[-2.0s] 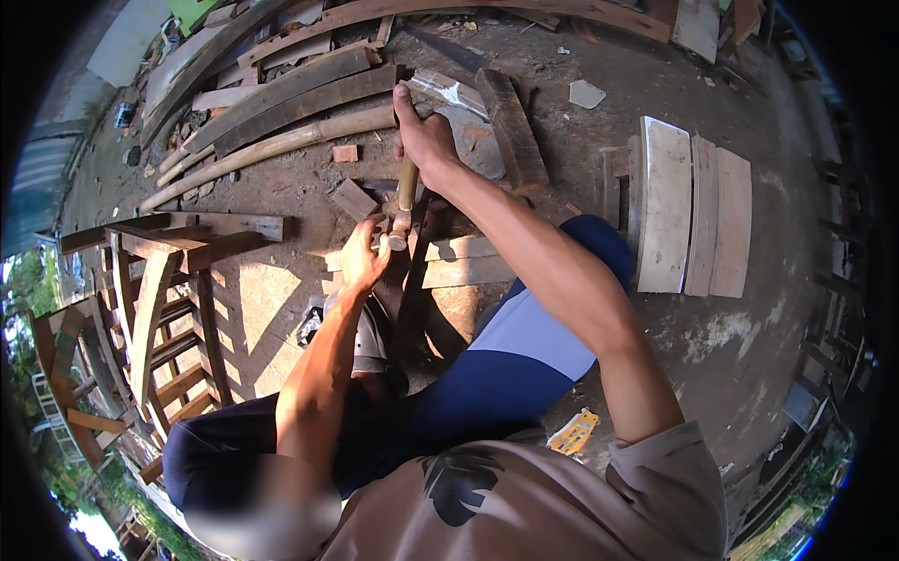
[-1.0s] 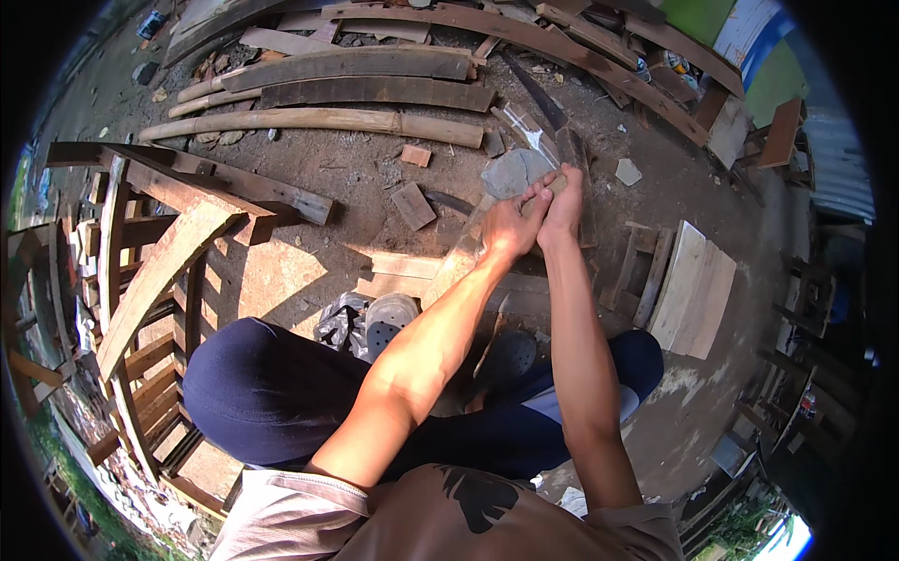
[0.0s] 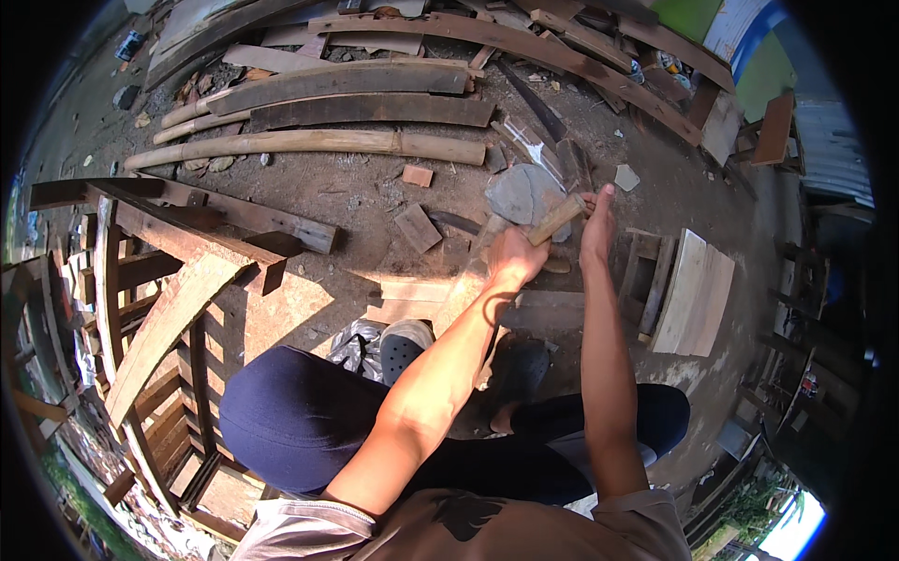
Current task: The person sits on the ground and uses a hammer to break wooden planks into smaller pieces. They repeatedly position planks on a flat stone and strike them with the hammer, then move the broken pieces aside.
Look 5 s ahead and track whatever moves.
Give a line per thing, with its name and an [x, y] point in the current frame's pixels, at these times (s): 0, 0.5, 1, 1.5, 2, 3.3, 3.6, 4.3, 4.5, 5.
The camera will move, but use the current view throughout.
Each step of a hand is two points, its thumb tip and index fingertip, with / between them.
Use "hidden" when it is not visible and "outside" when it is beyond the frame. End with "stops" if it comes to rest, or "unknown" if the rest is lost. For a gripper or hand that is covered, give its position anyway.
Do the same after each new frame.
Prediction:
claw hammer with wooden handle: [551, 224] [543, 220] [521, 218] [508, 225] [510, 230] hidden hidden hidden hidden [533, 433]
short thick dark wood block: [575, 180] [575, 180] [545, 195] [590, 176] [634, 198] [606, 227] stops
left hand: [549, 240]/[537, 237] [544, 240]/[532, 235] [532, 232]/[525, 235] [518, 250]/[511, 242] [518, 258]/[515, 248] [533, 167]/[541, 186] [528, 181]/[528, 207] [70, 413]/[68, 412] [131, 361]/[79, 320] [425, 353]/[421, 297]
right hand: [590, 188]/[585, 195] [591, 229]/[604, 224] [570, 258]/[596, 215] [599, 245]/[627, 204] [600, 247]/[620, 215] [566, 167]/[548, 179] [548, 173]/[532, 188] unknown

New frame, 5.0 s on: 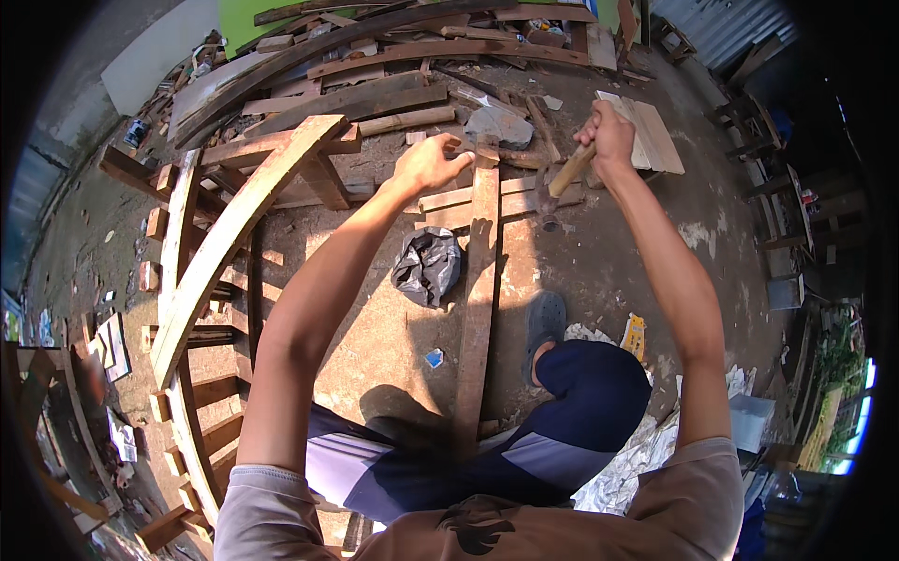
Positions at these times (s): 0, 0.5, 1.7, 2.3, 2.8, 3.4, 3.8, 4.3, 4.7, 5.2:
claw hammer with wooden handle: [566, 177] [515, 184] [532, 196] [530, 198] [527, 197] [536, 199] [547, 206] [537, 238] [543, 235] [555, 234]
long wooden plank: [479, 302] [479, 302] [473, 255] [467, 262] [475, 254] [476, 263] [464, 270] [464, 274] [459, 267] [464, 294]
left hand: [468, 162]/[451, 145] [481, 167]/[471, 159] [484, 149]/[478, 146] [475, 138]/[463, 146] [485, 148]/[476, 143] [478, 153]/[459, 151] [489, 185]/[459, 166] [495, 187]/[466, 178] [490, 203]/[460, 194] [487, 221]/[458, 212]
right hand: [594, 99]/[598, 120] [511, 134]/[516, 152] [539, 148]/[531, 162] [527, 143]/[521, 157] [528, 143]/[522, 159] [543, 148]/[537, 164] [565, 181]/[566, 194] [552, 237]/[551, 234] [567, 245]/[559, 242] [567, 228]/[562, 227]

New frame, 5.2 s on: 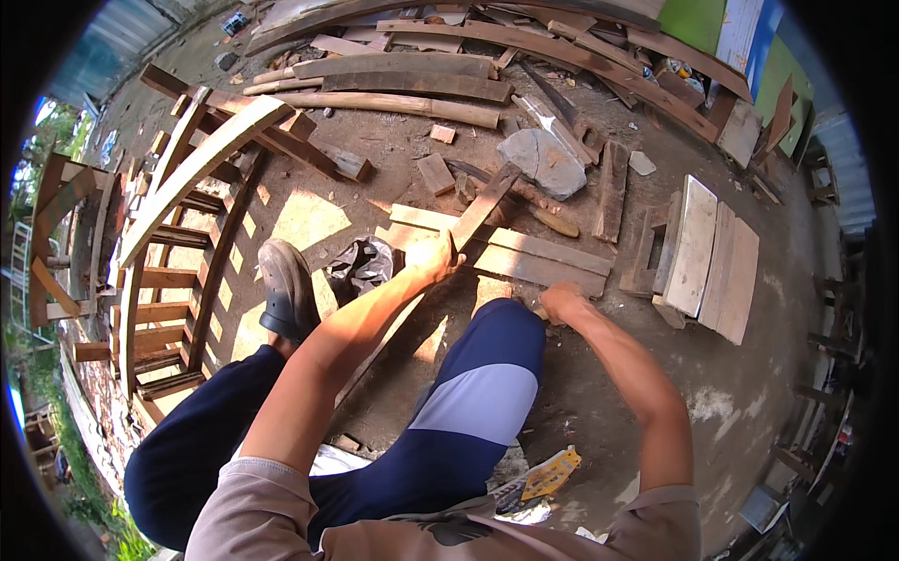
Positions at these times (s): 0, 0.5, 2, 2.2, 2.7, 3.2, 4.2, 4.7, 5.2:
claw hammer with wooden handle: [542, 314] hidden [547, 252] [530, 251] [538, 249] [538, 159] [524, 189] [521, 177] [519, 165]
long wooden plank: [398, 320] [408, 294] [417, 292] [412, 294] [394, 302] [401, 304] stops
left hand: [464, 260]/[441, 233] [477, 222]/[455, 204] [498, 226]/[472, 211] [493, 221]/[469, 206] [465, 219]/[451, 208] [480, 244]/[449, 218] [483, 244]/[456, 222] stops
right hand: [558, 317]/[557, 311] [554, 329]/[560, 326] [535, 269]/[548, 273] [541, 274]/[547, 274] [549, 268]/[563, 269] [525, 181]/[531, 187] [522, 196]/[530, 192] [520, 193]/[529, 191] [521, 185]/[530, 184]

